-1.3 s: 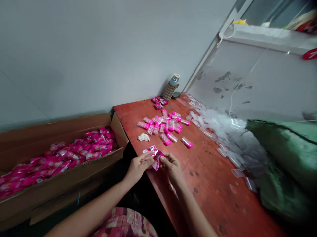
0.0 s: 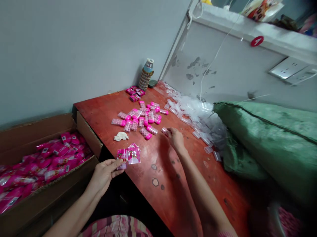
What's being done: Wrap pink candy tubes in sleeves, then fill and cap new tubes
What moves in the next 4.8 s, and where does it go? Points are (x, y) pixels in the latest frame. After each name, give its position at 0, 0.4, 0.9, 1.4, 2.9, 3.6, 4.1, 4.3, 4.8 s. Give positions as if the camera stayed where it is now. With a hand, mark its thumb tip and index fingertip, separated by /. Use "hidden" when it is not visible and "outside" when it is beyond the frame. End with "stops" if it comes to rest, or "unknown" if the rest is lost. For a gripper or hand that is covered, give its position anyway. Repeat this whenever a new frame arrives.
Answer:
pink printed sleeve: (121, 158) (117, 157) (118, 156) (121, 155) (130, 156) (125, 158) (122, 158) (128, 158) (129, 159)
pink-capped candy tube: (166, 132) (163, 140) (162, 141) (131, 170) (131, 169) (128, 170) (125, 174) (127, 171) (128, 166)
left hand: (122, 160)/(122, 162) (116, 159)/(117, 158) (118, 156)/(118, 156) (123, 154)/(123, 157) (132, 164)/(132, 170) (129, 163)/(128, 168) (129, 163)/(129, 169) (130, 165)/(131, 172) (130, 166)/(132, 172)
right hand: (166, 131)/(165, 130) (168, 140)/(163, 135) (160, 141)/(162, 147) (130, 173)/(132, 172) (131, 172)/(131, 171) (129, 174)/(133, 169) (129, 176)/(132, 171) (131, 174)/(134, 169) (132, 173)/(135, 170)

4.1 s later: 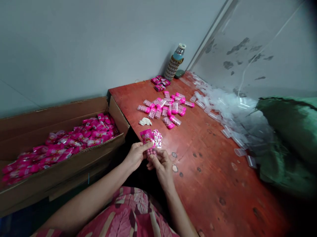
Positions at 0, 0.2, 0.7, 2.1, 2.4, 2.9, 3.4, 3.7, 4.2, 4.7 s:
pink-capped candy tube: (151, 151) (152, 149) (154, 145) hidden hidden hidden hidden hidden hidden hidden
pink printed sleeve: hidden hidden hidden hidden (157, 140) (160, 140) (155, 143) (149, 141) (147, 135) (148, 137)
pink-capped candy tube: (168, 122) (168, 122) (168, 122) (168, 122) (168, 122) (168, 122) (168, 122) (167, 124) (169, 141) (172, 147)
left hand: (153, 143)/(152, 149) (154, 145)/(154, 152) (154, 146)/(155, 152) (146, 122)/(146, 118) (151, 132)/(151, 123) (157, 142)/(160, 138) (157, 143)/(156, 146) (152, 141)/(151, 144) (147, 132)/(146, 134) (148, 134)/(148, 135)
right hand: (152, 154)/(154, 151) (154, 153)/(157, 151) (155, 152)/(157, 151) (153, 153)/(152, 154) (165, 153)/(164, 153) (167, 142)/(168, 139) (167, 132)/(164, 129) (172, 123)/(164, 120) (172, 146)/(171, 142) (170, 153)/(170, 158)

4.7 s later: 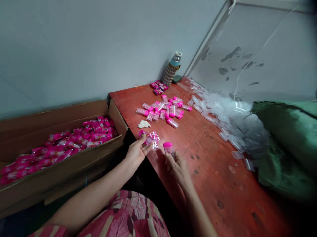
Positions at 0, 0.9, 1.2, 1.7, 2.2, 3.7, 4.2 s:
pink printed sleeve: (145, 138) (153, 136) (154, 136) (153, 138) (116, 127) hidden hidden
pink-capped candy tube: (168, 148) (158, 148) (158, 148) (156, 148) (120, 127) hidden hidden
pink-capped candy tube: (172, 122) (172, 122) (172, 122) (172, 122) (172, 122) (171, 122) (157, 145)
left hand: (146, 135)/(146, 136) (156, 140)/(155, 141) (158, 142)/(157, 147) (157, 145)/(156, 151) (130, 132)/(135, 132) (147, 135)/(146, 137) (149, 134)/(148, 134)
right hand: (166, 154)/(167, 159) (155, 153)/(155, 158) (155, 154)/(155, 158) (157, 153)/(156, 150) (156, 149)/(157, 153) (173, 125)/(173, 126) (157, 150)/(154, 153)

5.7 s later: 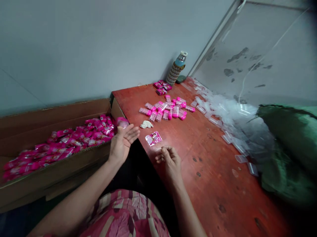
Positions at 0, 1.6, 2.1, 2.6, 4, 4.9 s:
pink printed sleeve: hidden (149, 140) (146, 143) (142, 146) (146, 140) (149, 140)
left hand: (128, 129)/(138, 128) (149, 140)/(150, 142) unknown

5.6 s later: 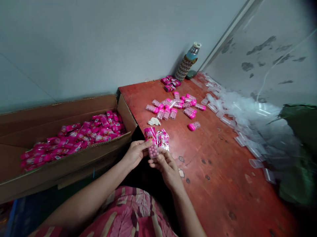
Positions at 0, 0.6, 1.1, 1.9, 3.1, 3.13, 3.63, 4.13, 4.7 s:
pink printed sleeve: hidden (164, 140) (166, 140) (160, 143) (156, 138) (157, 138) (163, 137) (165, 139) (162, 137)
pink-capped candy tube: (194, 126) (194, 126) (194, 126) (195, 126) (167, 151) (167, 151) (166, 151) (166, 150) hidden
left hand: (153, 143)/(154, 147) (142, 135)/(144, 131) (165, 145)/(169, 142) (163, 142)/(160, 146) (157, 136)/(156, 137) (157, 136)/(156, 137) (165, 141)/(164, 142) (168, 145)/(166, 149) (164, 148)/(158, 150)
right hand: (159, 154)/(157, 150) (168, 151)/(166, 154) (177, 149)/(177, 147) (198, 126)/(194, 120) (169, 156)/(168, 156) (169, 155)/(167, 155) (165, 154)/(165, 153) (166, 153)/(166, 153) (153, 150)/(153, 149)

